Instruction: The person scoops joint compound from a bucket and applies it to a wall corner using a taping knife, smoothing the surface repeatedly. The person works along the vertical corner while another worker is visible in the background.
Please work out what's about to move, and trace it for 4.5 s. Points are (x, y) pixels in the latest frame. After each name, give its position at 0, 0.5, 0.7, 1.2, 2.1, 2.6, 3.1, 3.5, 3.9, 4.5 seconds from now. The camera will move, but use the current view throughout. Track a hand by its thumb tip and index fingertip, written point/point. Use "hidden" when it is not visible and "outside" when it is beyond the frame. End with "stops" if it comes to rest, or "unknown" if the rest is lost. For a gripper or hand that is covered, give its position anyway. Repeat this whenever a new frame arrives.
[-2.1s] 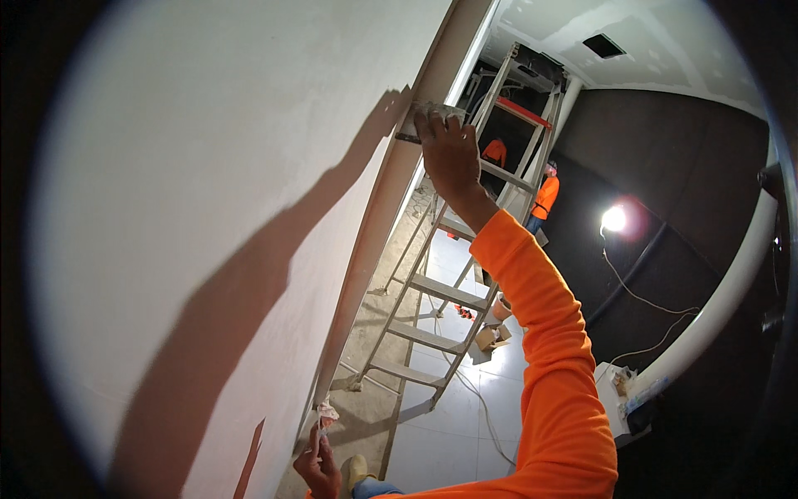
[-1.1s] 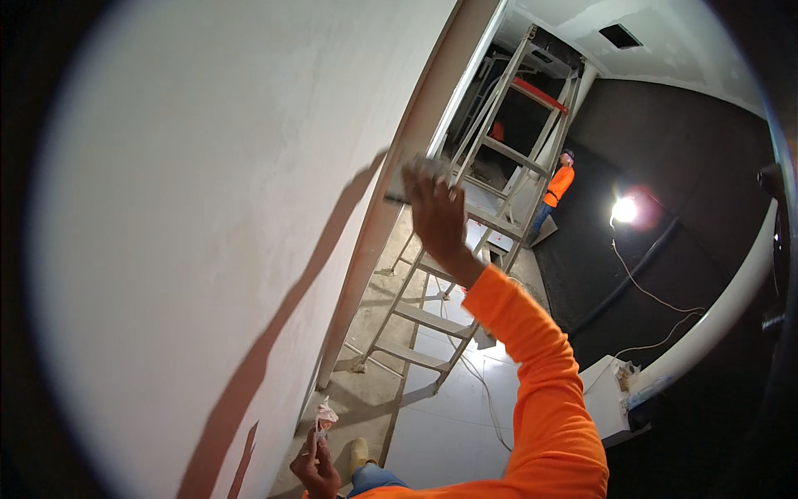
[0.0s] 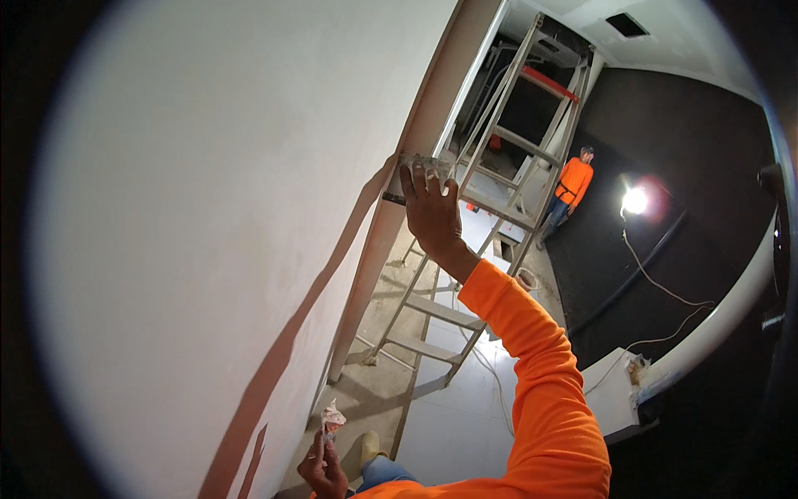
wide metal taping blade: (419, 175) (401, 246) (505, 87) (472, 62) (404, 309) (529, 30) (438, 321) (468, 332) (474, 412) (500, 415)
narrow putty knife: (330, 425) (331, 439) (338, 432) (364, 396) (406, 338) (433, 344) (442, 385) (459, 387) (411, 445) (413, 475)
left hand: (327, 444)/(317, 430) (331, 456)/(323, 439) (338, 454)/(329, 437) (366, 416)/(357, 399) (410, 351)/(397, 336) (443, 355)/(424, 337) (456, 398)/(434, 383) (468, 403)/(451, 390) (422, 464)/(407, 452) (409, 480)/(408, 466)
right hand: (415, 198)/(406, 169) (412, 262)/(401, 234) (515, 96)/(521, 83) (490, 58)/(482, 44) (412, 307)/(406, 303) (542, 32)/(537, 21) (442, 325)/(429, 312) (476, 338)/(466, 332) (486, 401)/(474, 400) (516, 411)/(506, 406)

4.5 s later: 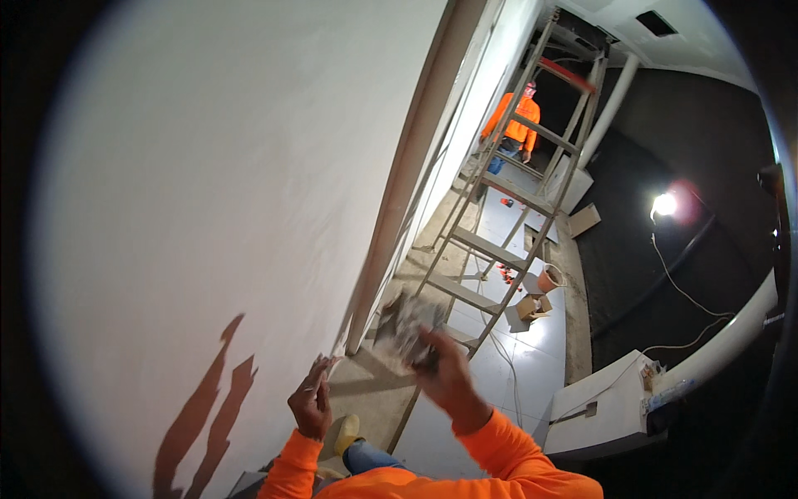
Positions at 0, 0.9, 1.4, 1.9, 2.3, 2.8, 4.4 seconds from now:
wide metal taping blade: (410, 331) (419, 173) (419, 161) (424, 145) (410, 195) (428, 139) (364, 306)
narrow putty knife: (327, 372) (314, 389) (316, 393) (318, 393) (313, 395) (314, 389) (321, 366)
left hand: (323, 376)/(323, 359) (311, 407)/(308, 398) (312, 411)/(310, 400) (313, 406)/(313, 399) (308, 410)/(307, 400) (306, 402)/(306, 392) (312, 378)/(318, 366)
right hand: (426, 331)/(420, 326) (415, 190)/(407, 169) (417, 179)/(408, 157) (423, 160)/(412, 139) (406, 212)/(399, 191) (431, 156)/(420, 130) (372, 316)/(368, 300)

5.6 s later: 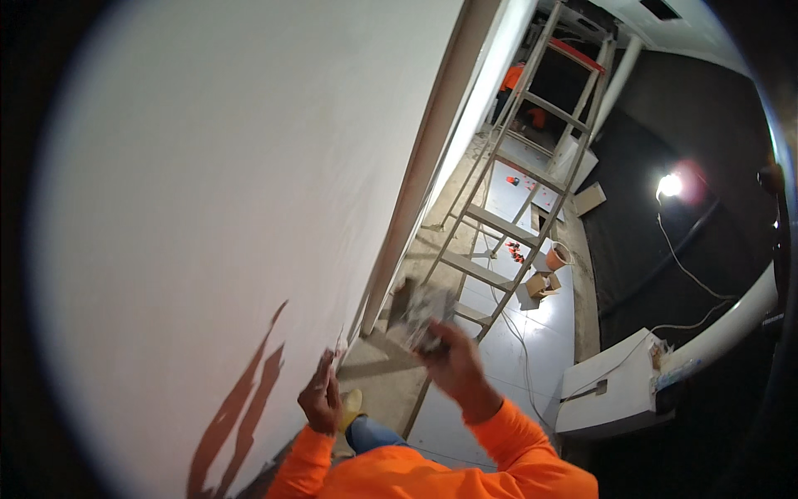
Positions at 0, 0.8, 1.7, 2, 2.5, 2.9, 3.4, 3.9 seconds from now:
wide metal taping blade: (421, 316) (424, 203) (425, 202) (427, 187) (437, 167) (452, 126) (412, 226) (482, 62)
left hand: (329, 372)/(330, 354) (332, 386)/(328, 372) (332, 379)/(331, 366) (330, 382)/(326, 368) (332, 379)/(327, 364) (329, 385)/(323, 374) (325, 387)/(328, 373) (347, 377)/(333, 361)
right hand: (437, 317)/(428, 311) (420, 222)/(413, 200) (425, 213)/(418, 190) (425, 205)/(418, 183) (433, 186)/(424, 162) (448, 148)/(440, 122) (414, 242)/(408, 222) (487, 87)/(472, 57)

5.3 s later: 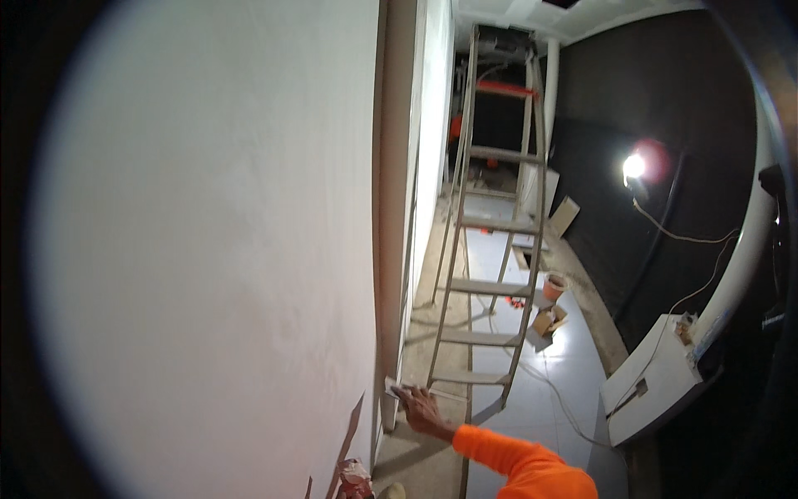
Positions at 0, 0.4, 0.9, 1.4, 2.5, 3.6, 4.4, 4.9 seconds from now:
wide metal taping blade: (399, 392) (413, 453) (409, 442) (411, 442) (447, 331) (397, 329) (396, 315) (394, 300)
narrow putty knife: (354, 479) (388, 484) (346, 459) (370, 440) (380, 409) (389, 432) stops
left hand: (354, 489)/(354, 480) outside/(380, 482) (359, 478)/(345, 462) (362, 471)/(364, 453) (362, 423)/(366, 417) (378, 442)/(380, 438) stops
right hand: (404, 404)/(394, 390) (425, 456)/(406, 450) (429, 438)/(416, 435) (426, 442)/(416, 441) (450, 340)/(447, 332) (408, 337)/(396, 327) (409, 325)/(398, 314) (409, 309)/(395, 298)

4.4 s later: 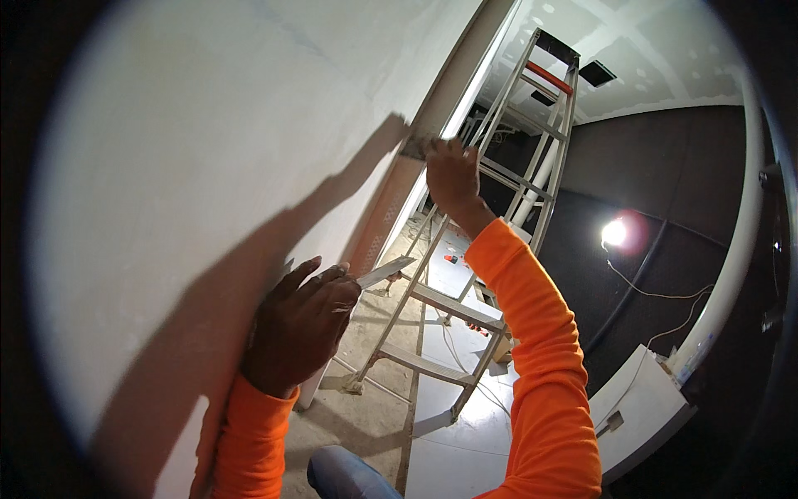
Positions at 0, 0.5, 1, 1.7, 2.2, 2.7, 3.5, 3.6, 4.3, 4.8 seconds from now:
wide metal taping blade: (424, 150) (432, 126) (429, 130) (434, 127) (421, 147) (390, 222) (426, 207) (432, 185) (422, 151) (441, 113)
right hand: (433, 170)/(425, 151) (443, 147)/(435, 123) (440, 151)/(432, 128) (447, 144)/(435, 120) (430, 164)/(422, 142) (393, 244)/(385, 217) (437, 211)/(411, 198) (439, 198)/(423, 177) (429, 169)/(419, 143) (452, 130)/(440, 106)

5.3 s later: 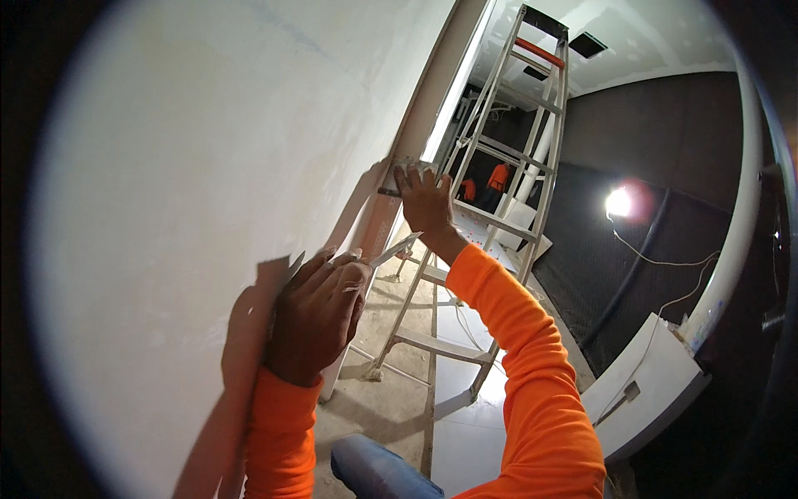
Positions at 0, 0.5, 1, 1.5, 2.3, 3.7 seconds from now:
wide metal taping blade: (407, 177) (376, 277) (473, 66) (463, 58) (457, 43) (435, 95)
narrow putty knife: (391, 252) (387, 253) (380, 258) (371, 254) (377, 253) (377, 254)
left hand: (358, 283)/(360, 274) (357, 281)/(359, 271) (349, 282)/(353, 273) (340, 286)/(346, 276) (350, 283)/(352, 278) (348, 285)/(351, 279)
right hand: (409, 191)/(400, 168) (383, 288)/(375, 268) (481, 86)/(465, 63) (488, 68)/(452, 53) (474, 58)/(461, 40) (451, 108)/(440, 88)

